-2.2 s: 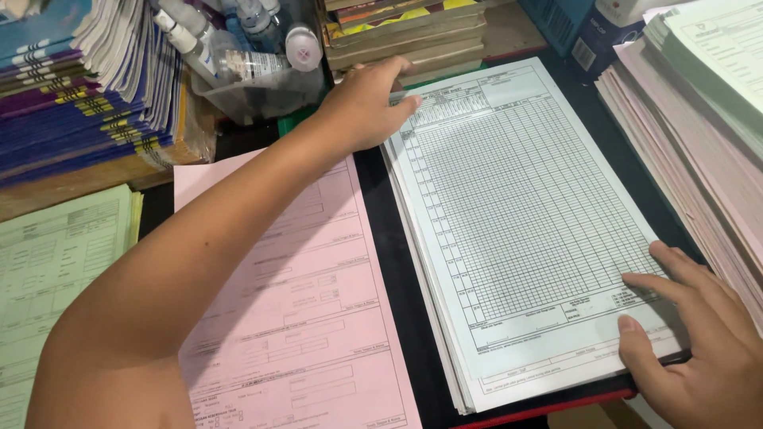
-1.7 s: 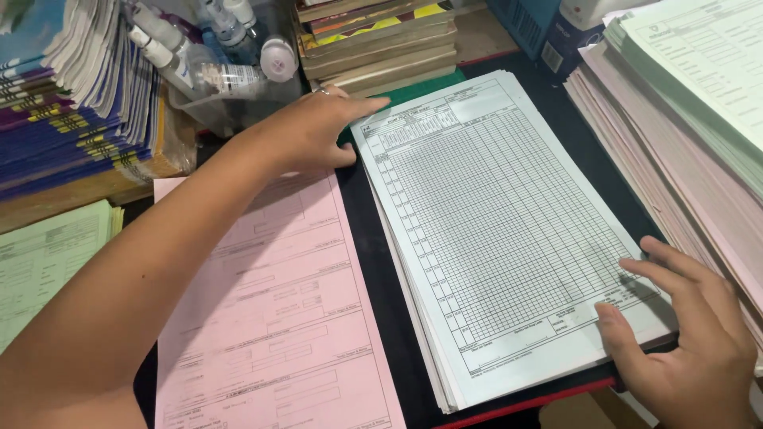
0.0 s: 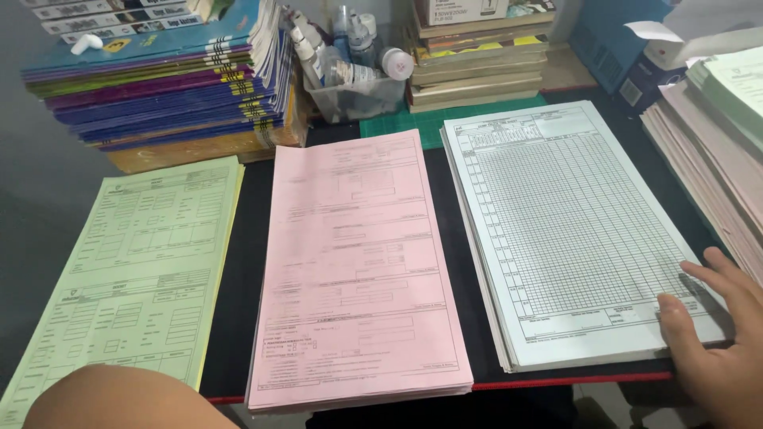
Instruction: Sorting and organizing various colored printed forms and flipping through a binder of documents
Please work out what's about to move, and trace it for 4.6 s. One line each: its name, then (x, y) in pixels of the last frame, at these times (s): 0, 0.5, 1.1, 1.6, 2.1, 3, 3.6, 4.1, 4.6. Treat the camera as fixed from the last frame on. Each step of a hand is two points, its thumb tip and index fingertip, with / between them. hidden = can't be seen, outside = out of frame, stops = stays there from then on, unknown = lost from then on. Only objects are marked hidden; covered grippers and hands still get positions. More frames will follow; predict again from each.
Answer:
green printed form sheet: (739, 77) (739, 77) (739, 77) (739, 77) (739, 77) outside outside outside outside
right hand: (664, 300)/(685, 264) (670, 299)/(690, 264) (663, 302)/(689, 264) (664, 302)/(689, 265) (685, 303)/(700, 272) (683, 314)/(718, 268) (680, 310)/outside (678, 317)/(760, 265) outside

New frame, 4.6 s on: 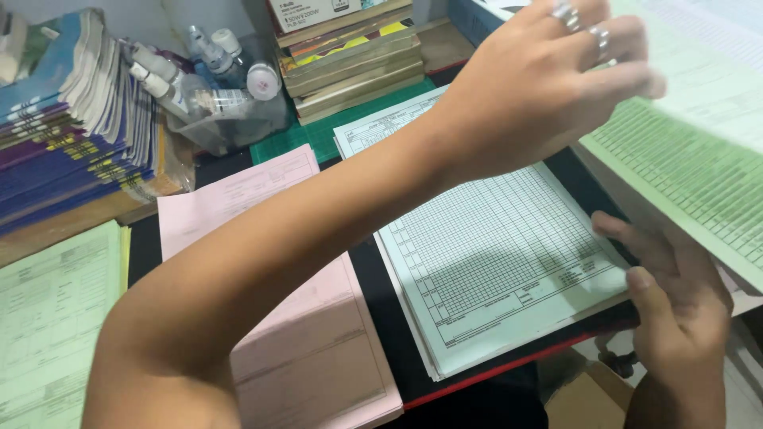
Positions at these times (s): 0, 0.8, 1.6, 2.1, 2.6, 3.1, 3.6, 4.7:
green printed form sheet: (697, 89) (316, 267) outside (16, 426) outside outside outside outside
left hand: (621, 70)/(649, 85) (264, 254)/(276, 247) outside outside outside outside outside outside
right hand: (640, 269)/(635, 214) (703, 276)/(662, 205) (348, 422)/(311, 368) (123, 372)/(112, 331) (63, 338)/(72, 320) (87, 307)/(71, 295) (90, 253)/(97, 250) outside

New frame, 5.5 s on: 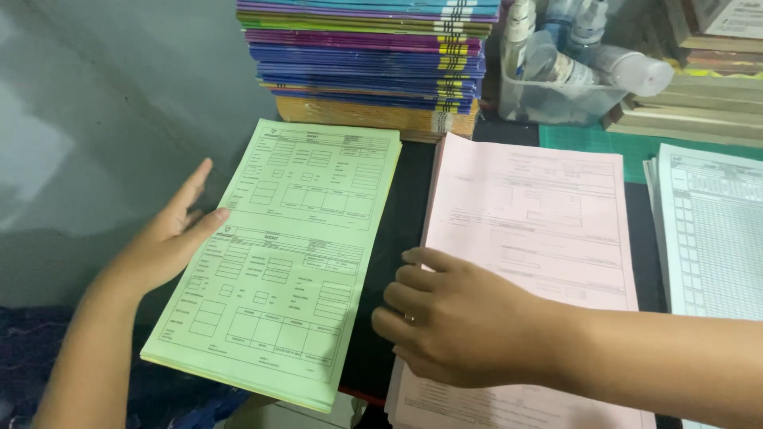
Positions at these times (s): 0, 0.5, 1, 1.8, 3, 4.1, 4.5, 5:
stack of pink forms: (531, 268) (531, 268) (531, 268) (531, 268) (531, 268) (542, 292) (533, 286) (542, 288)
left hand: (226, 212)/(211, 161) (387, 252)/(407, 190) (411, 238)/(425, 189) outside/(426, 334) outside/(418, 324) (502, 420)/(492, 405) (485, 420)/(487, 395) (489, 422)/(501, 399)
right hand: (390, 340)/(403, 326) (629, 263)/(635, 239) (609, 228)/(645, 221) (647, 427)/(660, 385) outside/(654, 386) outside/(646, 415) outside/(649, 416) outside/(651, 415)

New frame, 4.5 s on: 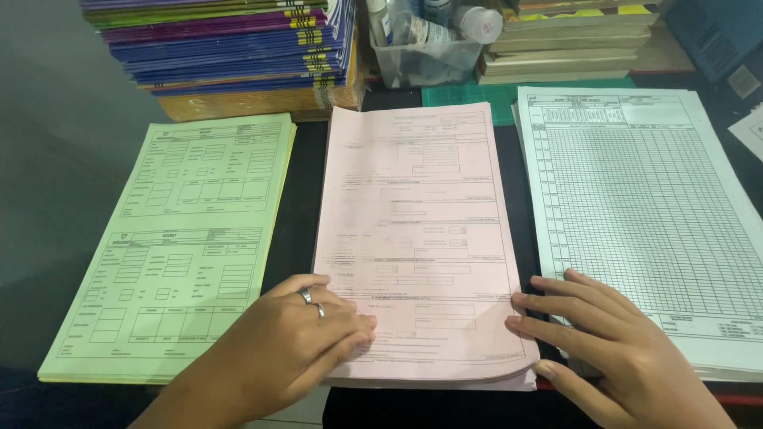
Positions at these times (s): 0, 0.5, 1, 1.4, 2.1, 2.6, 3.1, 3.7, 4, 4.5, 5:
left hand: (362, 351)/(369, 332) (366, 352)/(379, 331) (367, 392)/(378, 316) (364, 349)/(378, 323) (360, 345)/(376, 317) (355, 345)/(373, 319) (358, 357)/(372, 318) (359, 374)/(374, 316) (363, 384)/(373, 317) (361, 386)/(373, 316) (363, 368)/(378, 314)
right hand: (536, 366)/(508, 317) (525, 384)/(509, 315) (520, 388)/(509, 314) (539, 357)/(512, 315) (540, 357)/(511, 312) (540, 361)/(510, 312) (531, 371)/(509, 310) (531, 367)/(510, 310) (530, 370)/(510, 310) (532, 363)/(509, 309) (536, 360)/(512, 311)

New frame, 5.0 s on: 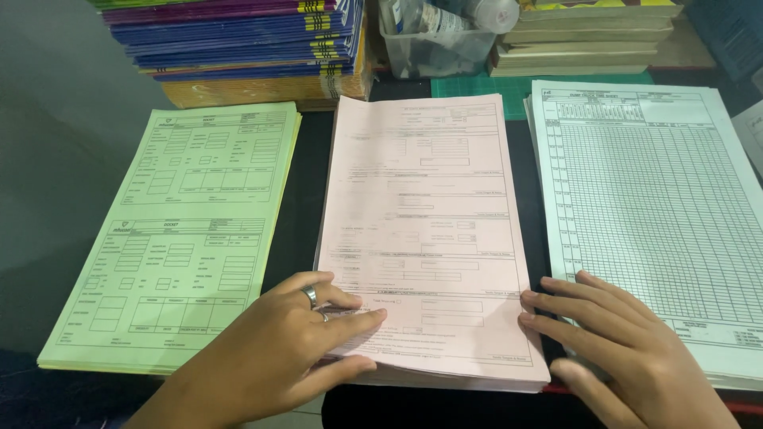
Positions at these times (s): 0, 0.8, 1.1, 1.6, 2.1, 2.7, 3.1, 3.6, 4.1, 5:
stack of pink forms: (426, 228) (425, 227) (424, 227) (425, 228) (424, 225) (422, 226) (423, 227) (422, 227) (423, 228) (425, 247)
left hand: (368, 367)/(384, 311) (369, 363)/(383, 311) (367, 378)/(385, 310) (367, 398)/(382, 310) (367, 350)/(385, 311) (366, 395)/(382, 310) (364, 343)/(386, 309) (370, 355)/(384, 312) (367, 387)/(384, 312) (557, 207)/(654, 69)
right hand: (546, 363)/(522, 312) (532, 380)/(523, 312) (529, 386)/(522, 310) (536, 381)/(523, 312) (545, 360)/(523, 315) (526, 393)/(524, 310) (525, 397)/(522, 310) (535, 378)/(523, 314) (527, 393)/(527, 314) (696, 403)/outside

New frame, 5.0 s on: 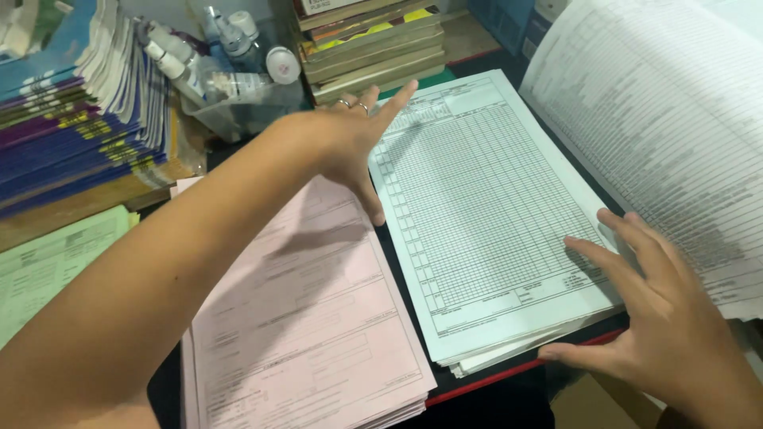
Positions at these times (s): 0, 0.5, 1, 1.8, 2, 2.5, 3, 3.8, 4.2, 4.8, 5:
white checklist form sheet: (662, 137) (662, 137) (662, 137) (705, 173) (659, 185) (504, 237) (491, 226) (485, 212) (483, 214) (488, 213) (489, 213)
left hand: (379, 231)/(413, 83) (390, 200)/(421, 71) (516, 94)/(518, 31) (575, 12)/(563, 24) (504, 55)/(496, 64) (419, 124)/(406, 128) (403, 105)/(401, 83) (384, 203)/(395, 73) (362, 164)/(391, 77) (372, 153)/(396, 87) (373, 156)/(396, 88)
right hand: (546, 361)/(568, 246) (562, 336)/(578, 232) (608, 367)/(638, 285) outside outside (638, 328)/(630, 294) (641, 343)/(627, 277) (586, 330)/(602, 254) (583, 331)/(609, 257) (575, 335)/(615, 239) (569, 338)/(613, 237)

